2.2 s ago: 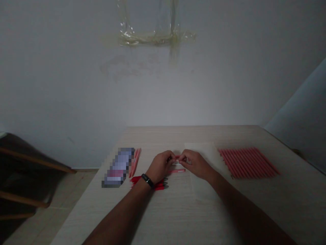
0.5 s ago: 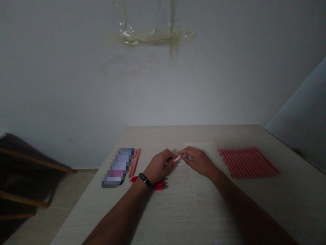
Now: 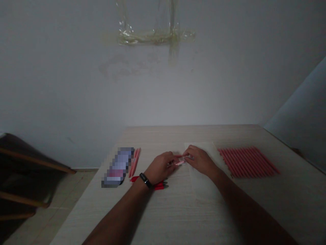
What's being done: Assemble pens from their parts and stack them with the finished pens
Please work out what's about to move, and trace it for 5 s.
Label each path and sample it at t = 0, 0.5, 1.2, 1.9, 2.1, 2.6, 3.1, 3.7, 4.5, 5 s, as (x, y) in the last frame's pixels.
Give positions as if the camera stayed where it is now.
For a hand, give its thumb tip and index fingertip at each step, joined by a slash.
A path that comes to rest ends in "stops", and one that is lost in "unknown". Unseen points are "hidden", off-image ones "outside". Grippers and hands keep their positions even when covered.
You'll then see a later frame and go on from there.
white pen refill: (177, 164) (177, 164) (173, 161) (169, 156) (170, 157) stops
left hand: (178, 166)/(180, 165) (175, 164)/(177, 163) (163, 161)/(166, 161) (160, 157)/(164, 159) (161, 158)/(165, 159) (161, 160)/(165, 160) stops

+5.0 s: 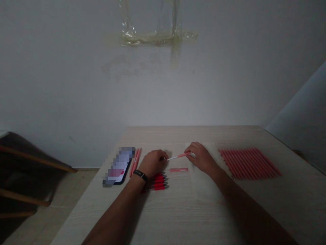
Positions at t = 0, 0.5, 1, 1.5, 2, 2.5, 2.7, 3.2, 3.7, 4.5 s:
pink pen: (184, 154) (181, 159) (183, 158) (187, 154) (192, 150) (192, 150) (191, 149) (185, 154) (179, 156) (179, 156)
pink pen barrel piece: (178, 169) (178, 169) (178, 169) (181, 172) (171, 155) (170, 154) (171, 154) (173, 156) hidden hidden
white pen refill: (172, 159) (174, 160) (174, 158) (178, 154) (182, 149) (181, 150) (182, 151) (181, 155) hidden hidden
left hand: (164, 160)/(167, 161) (168, 161)/(175, 159) (175, 162)/(177, 149) (177, 172)/(177, 172) (168, 158)/(169, 158) (167, 157)/(168, 157) (167, 157)/(168, 157) (167, 157)/(170, 157) stops
right hand: (188, 155)/(186, 155) (182, 160)/(181, 160) (185, 160)/(183, 159) (189, 156)/(187, 156) (193, 152)/(191, 152) (193, 151)/(191, 151) (194, 151)/(191, 151) (191, 154)/(188, 153) (187, 154)/(185, 154) (186, 156)/(188, 157)

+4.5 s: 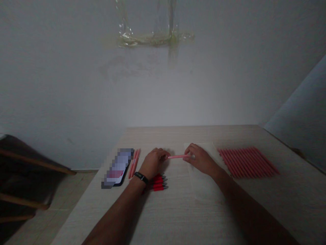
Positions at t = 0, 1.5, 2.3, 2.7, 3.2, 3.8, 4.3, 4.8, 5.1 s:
pink pen: (177, 157) (179, 157) (160, 152) (159, 152) (164, 153) (169, 150) (171, 152) (188, 154) (198, 147)
left hand: (167, 157)/(171, 158) (174, 163)/(175, 162) (170, 151)/(170, 151) (170, 151)/(170, 151) (174, 155)/(174, 155) (169, 150)/(170, 150) (173, 152)/(173, 154) (183, 164)/(181, 162) (192, 185)/(195, 170)
right hand: (185, 156)/(186, 157) (185, 152)/(188, 153) (181, 163)/(176, 150) (182, 160)/(176, 150) (182, 156)/(179, 152) (181, 159)/(181, 159) (181, 160)/(181, 159) (190, 148)/(188, 152) (199, 141)/(200, 147)

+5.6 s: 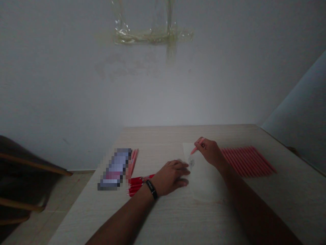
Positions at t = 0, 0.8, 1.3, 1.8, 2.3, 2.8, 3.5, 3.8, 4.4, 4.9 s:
pink pen: (198, 146) (179, 153) (164, 147) (165, 147) (166, 148) (170, 151) (172, 152) (188, 140) (235, 151) (265, 158)
left hand: (189, 187)/(192, 176) (176, 155)/(180, 151) (162, 147)/(165, 145) (162, 146)/(164, 145) (163, 147)/(165, 146) (167, 149)/(168, 149) (175, 155)/(176, 151) (178, 165)/(182, 154) (179, 166)/(182, 155) (181, 168)/(185, 158)
right hand: (196, 143)/(197, 149) (182, 154)/(185, 153) (185, 152)/(182, 146) (185, 152)/(181, 148) (185, 153)/(181, 149) (183, 154)/(181, 154) (178, 162)/(177, 160) (195, 148)/(194, 146) unknown

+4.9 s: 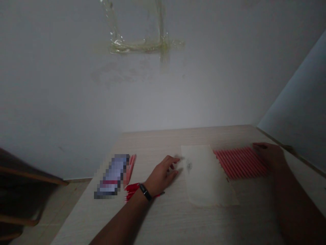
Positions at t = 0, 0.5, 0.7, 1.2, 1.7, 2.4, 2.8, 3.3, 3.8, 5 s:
pink pen: (131, 170) (131, 170) (131, 170) (131, 170) (131, 170) (131, 170) (131, 170) (131, 170) (131, 170) (158, 155)
left hand: (178, 172)/(181, 162) (178, 172)/(182, 162) (178, 172)/(182, 162) (178, 172)/(182, 162) (179, 172)/(182, 163) (179, 172)/(183, 163) (176, 170)/(180, 162) (172, 169)/(175, 161) (160, 162)/(161, 156) (158, 159)/(159, 154)

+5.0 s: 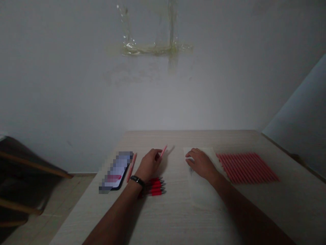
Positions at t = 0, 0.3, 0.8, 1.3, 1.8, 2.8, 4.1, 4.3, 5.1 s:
pink pen: (162, 154) (168, 159) (176, 161) (177, 164) (177, 158) (177, 165) stops
left hand: (162, 158)/(162, 154) (171, 159)/(169, 159) (174, 163)/(178, 160) (174, 164)/(174, 168) (175, 162)/(175, 162) (176, 165)/(177, 167) (176, 166)/(177, 168) (177, 166)/(177, 167) (172, 168)/(174, 167)
right hand: (187, 159)/(186, 159) (181, 163)/(181, 164) (182, 160)/(181, 159) (179, 165)/(181, 165) (181, 162)/(181, 160) (181, 164)/(183, 168) (180, 166)/(181, 166) (179, 166)/(179, 166) (184, 169)/(177, 164)

